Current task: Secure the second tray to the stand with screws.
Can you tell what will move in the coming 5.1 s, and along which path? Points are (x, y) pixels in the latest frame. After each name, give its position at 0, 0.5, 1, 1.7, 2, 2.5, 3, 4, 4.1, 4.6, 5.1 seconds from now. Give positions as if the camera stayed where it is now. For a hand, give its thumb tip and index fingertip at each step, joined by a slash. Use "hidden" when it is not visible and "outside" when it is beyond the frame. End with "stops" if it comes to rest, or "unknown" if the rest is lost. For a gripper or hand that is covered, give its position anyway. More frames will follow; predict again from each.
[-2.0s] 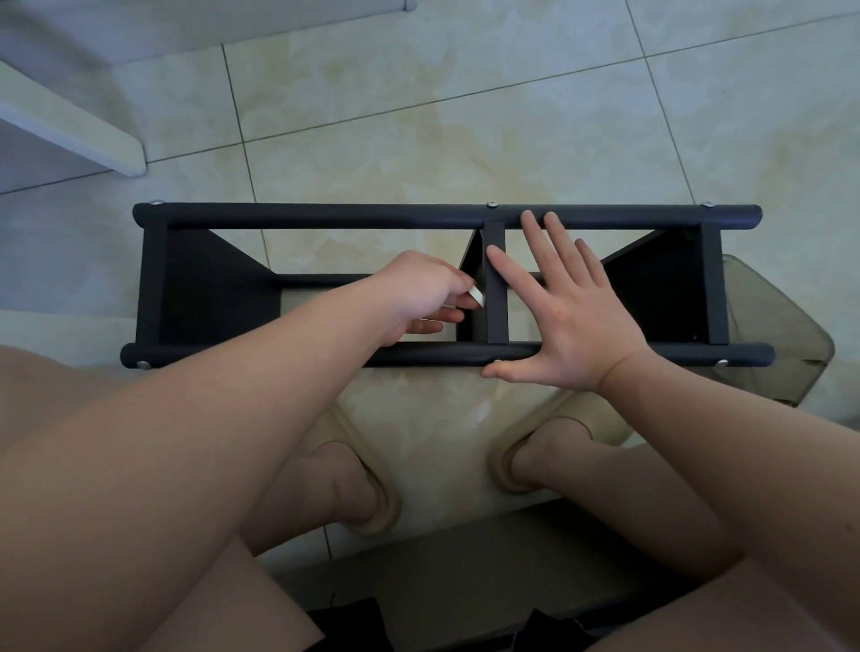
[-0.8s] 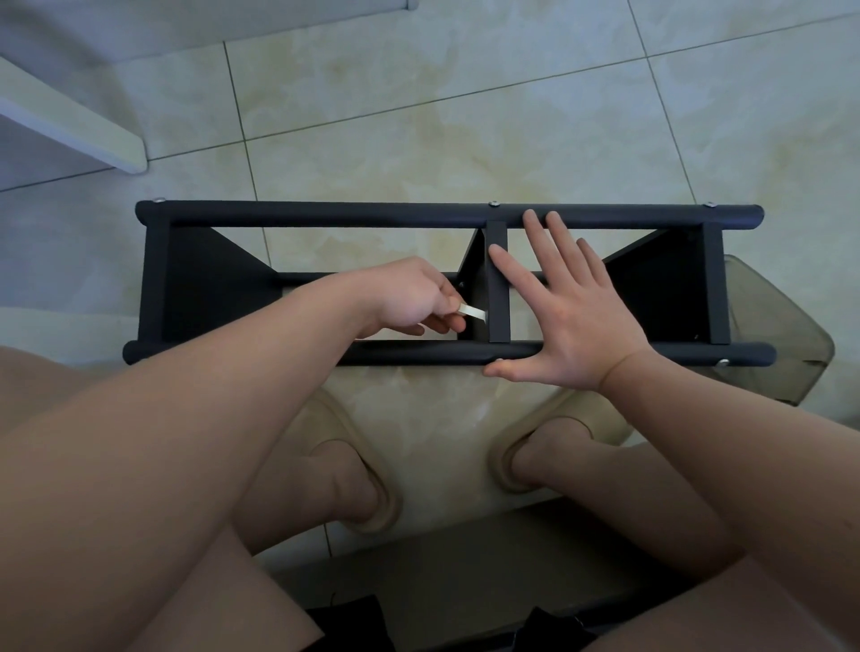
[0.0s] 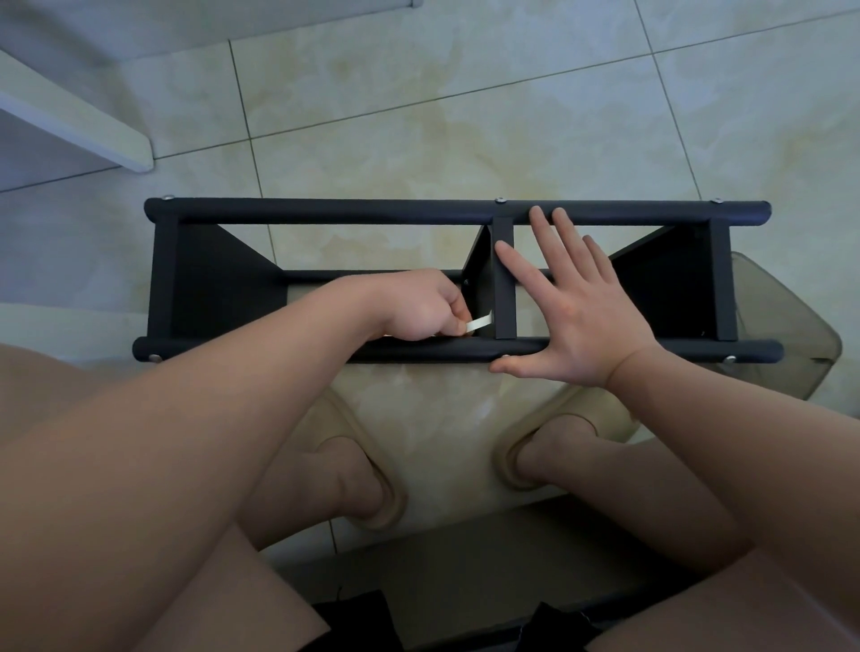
small silver wrench: (477, 324) (479, 307) (480, 288) (481, 292) (484, 283) (485, 288) (481, 300) (476, 318) (477, 321) (478, 306) (479, 287)
left hand: (461, 328)/(467, 333) (472, 289)/(475, 295) (478, 268)/(474, 271) (476, 273)/(481, 282) (476, 266)/(481, 272) (475, 274)/(481, 281) (468, 285)/(477, 293) (457, 319)/(469, 329) (458, 326)/(470, 332) (468, 299)/(477, 303) (463, 265)/(477, 273)

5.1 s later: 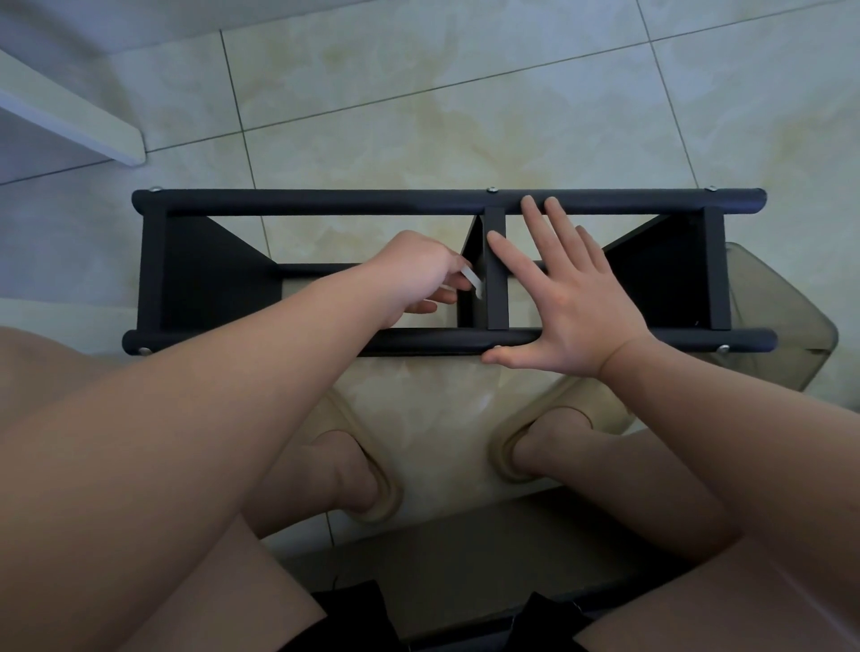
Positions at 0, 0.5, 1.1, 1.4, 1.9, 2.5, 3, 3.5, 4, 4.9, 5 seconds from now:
black metal stand with trays: (465, 272) (465, 272) (464, 271) (464, 271) (465, 272) (465, 272) (465, 272) (466, 273) (470, 279) (443, 181) (442, 174)
small silver wrench: (472, 278) (472, 281) (476, 289) (475, 291) (472, 297) (470, 305) (469, 312) (466, 300) (451, 145) (419, 117) (421, 156)
left hand: (455, 256)/(469, 265) (460, 260)/(469, 269) (460, 276)/(472, 285) (458, 280)/(470, 289) (451, 289)/(466, 296) (450, 299)/(461, 311) (449, 315)/(461, 320) (442, 308)/(454, 317) (415, 150)/(430, 162) (385, 122)/(389, 122) (388, 156)/(392, 157)
right hand: (478, 348)/(496, 230) (479, 350)/(495, 231) (479, 350)/(496, 231) (478, 350)/(495, 231) (478, 349)/(495, 230) (479, 349)/(496, 230) (479, 349)/(496, 233) (480, 353)/(495, 232) (529, 240)/(521, 177) (512, 153)/(511, 136) (505, 190)/(504, 172)

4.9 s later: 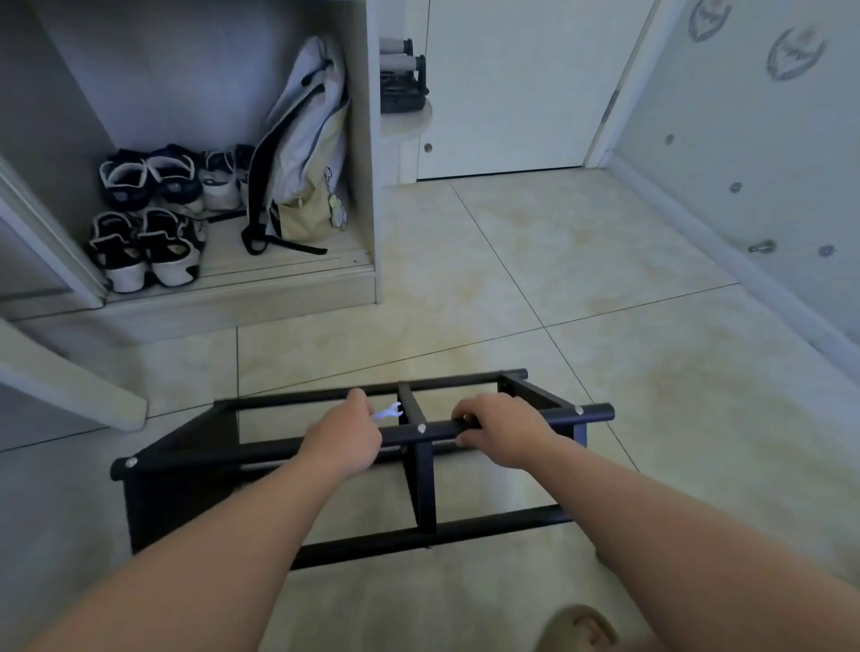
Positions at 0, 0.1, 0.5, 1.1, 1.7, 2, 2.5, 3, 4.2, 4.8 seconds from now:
small silver wrench: (387, 413) (388, 436) (382, 500) (386, 487) (394, 519) (400, 512) (400, 494) (399, 490) (400, 504) (398, 512)
left hand: (362, 417)/(365, 416) (363, 438)/(366, 438) (358, 507)/(359, 503) (368, 473)/(369, 477) (383, 516)/(388, 514) (399, 505)/(401, 505) (400, 488)/(400, 488) (399, 481)/(399, 485) (397, 497)/(399, 499) (390, 507)/(394, 507)
right hand: (455, 435)/(453, 421) (453, 460)/(451, 444) (444, 538)/(446, 522) (399, 554)/(412, 461) (399, 553)/(413, 468) stops

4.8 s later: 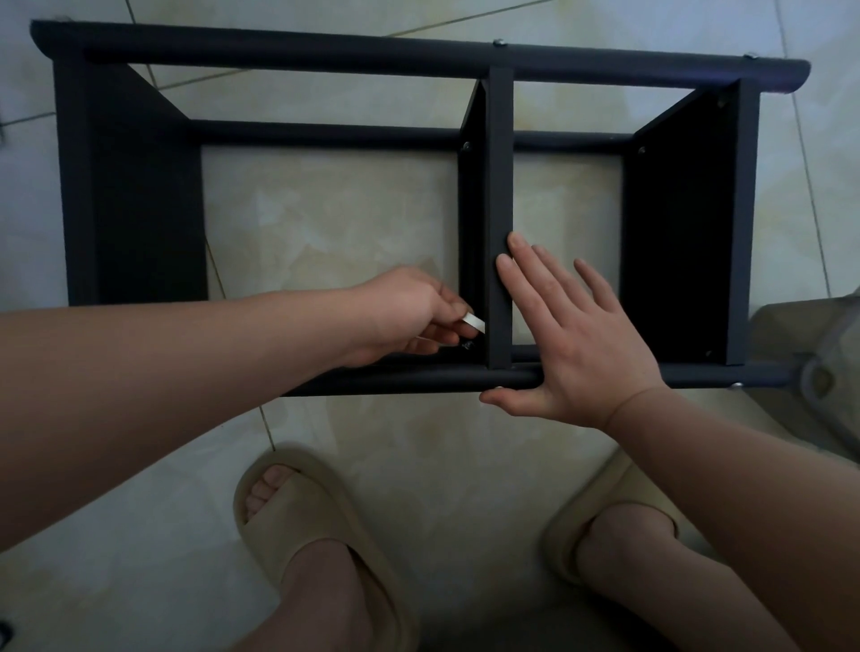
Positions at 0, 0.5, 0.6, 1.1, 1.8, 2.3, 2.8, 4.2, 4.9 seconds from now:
small silver wrench: (474, 323) (469, 331) (469, 333) (467, 341) (479, 320) (478, 291) (478, 291) (475, 318) (472, 328)
left hand: (460, 312)/(469, 316) (451, 324)/(459, 334) (447, 328)/(458, 336) (448, 342)/(456, 347) (479, 303)/(476, 307) (477, 280)/(479, 275) (474, 282)/(476, 279) (467, 304)/(474, 309) (459, 314)/(466, 322)

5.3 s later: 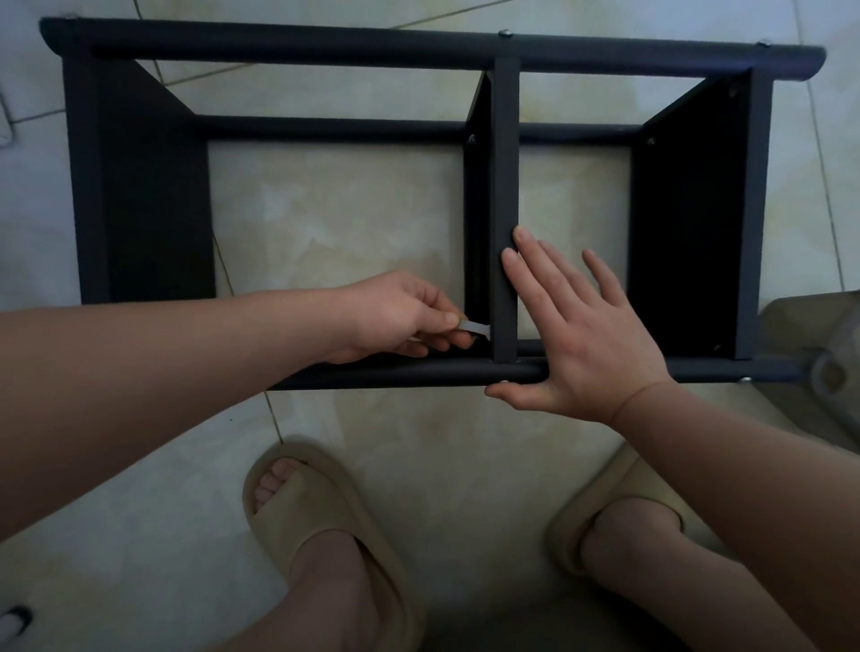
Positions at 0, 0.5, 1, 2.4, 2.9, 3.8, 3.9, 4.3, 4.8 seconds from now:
small silver wrench: (474, 328) (473, 324) (479, 299) (483, 288) (484, 295) (478, 318) (478, 320) (474, 327) (476, 337)
left hand: (457, 321)/(466, 331) (450, 317)/(456, 324) (478, 281)/(472, 285) (482, 273)/(484, 279) (477, 281)/(484, 293) (463, 310)/(477, 318) (461, 311)/(476, 322) (457, 322)/(469, 333) (461, 342)/(467, 349)

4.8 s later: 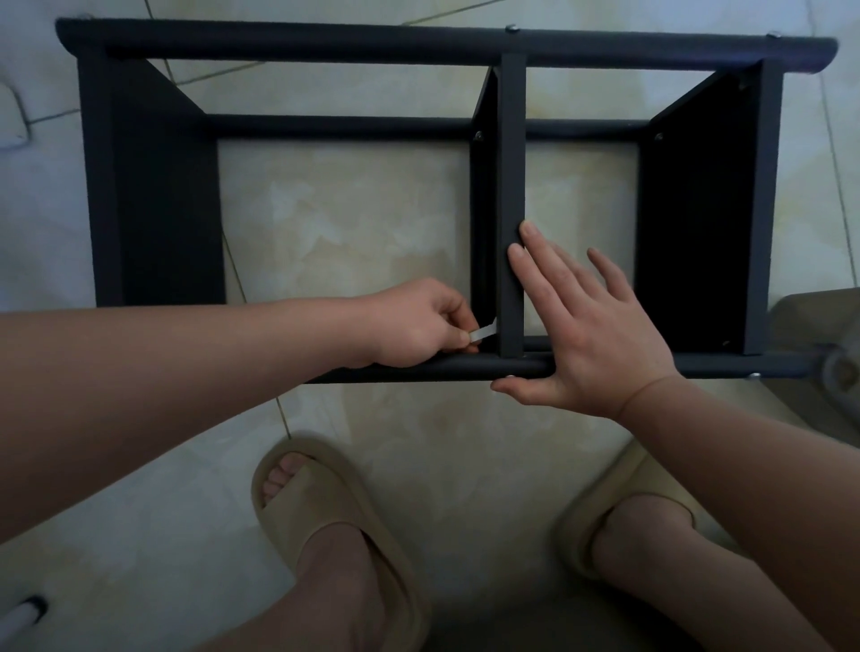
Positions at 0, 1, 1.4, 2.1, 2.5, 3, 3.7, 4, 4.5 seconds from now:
black metal stand with trays: (481, 218) (488, 231) (499, 234) (546, 375) (556, 472) (559, 484) (549, 465) (545, 451) (545, 449)
small silver wrench: (482, 332) (469, 1) outside (543, 397) (562, 488) (496, 472) (538, 490) (561, 456) (561, 406)
left hand: (467, 337)/(473, 344) (431, 2)/(432, 9) outside (483, 404)/(490, 400) (505, 503)/(501, 482) (447, 474)/(466, 466) (505, 459)/(534, 496) (557, 430)/(549, 433) (561, 388)/(554, 387)
right hand: (491, 379)/(517, 249) (557, 100)/(541, 2) (628, 21)/outside (677, 459)/(671, 402) (683, 568)/(685, 501) (592, 641)/(638, 375) (597, 602)/(628, 363) (592, 595)/(626, 360) (592, 589)/(624, 359)

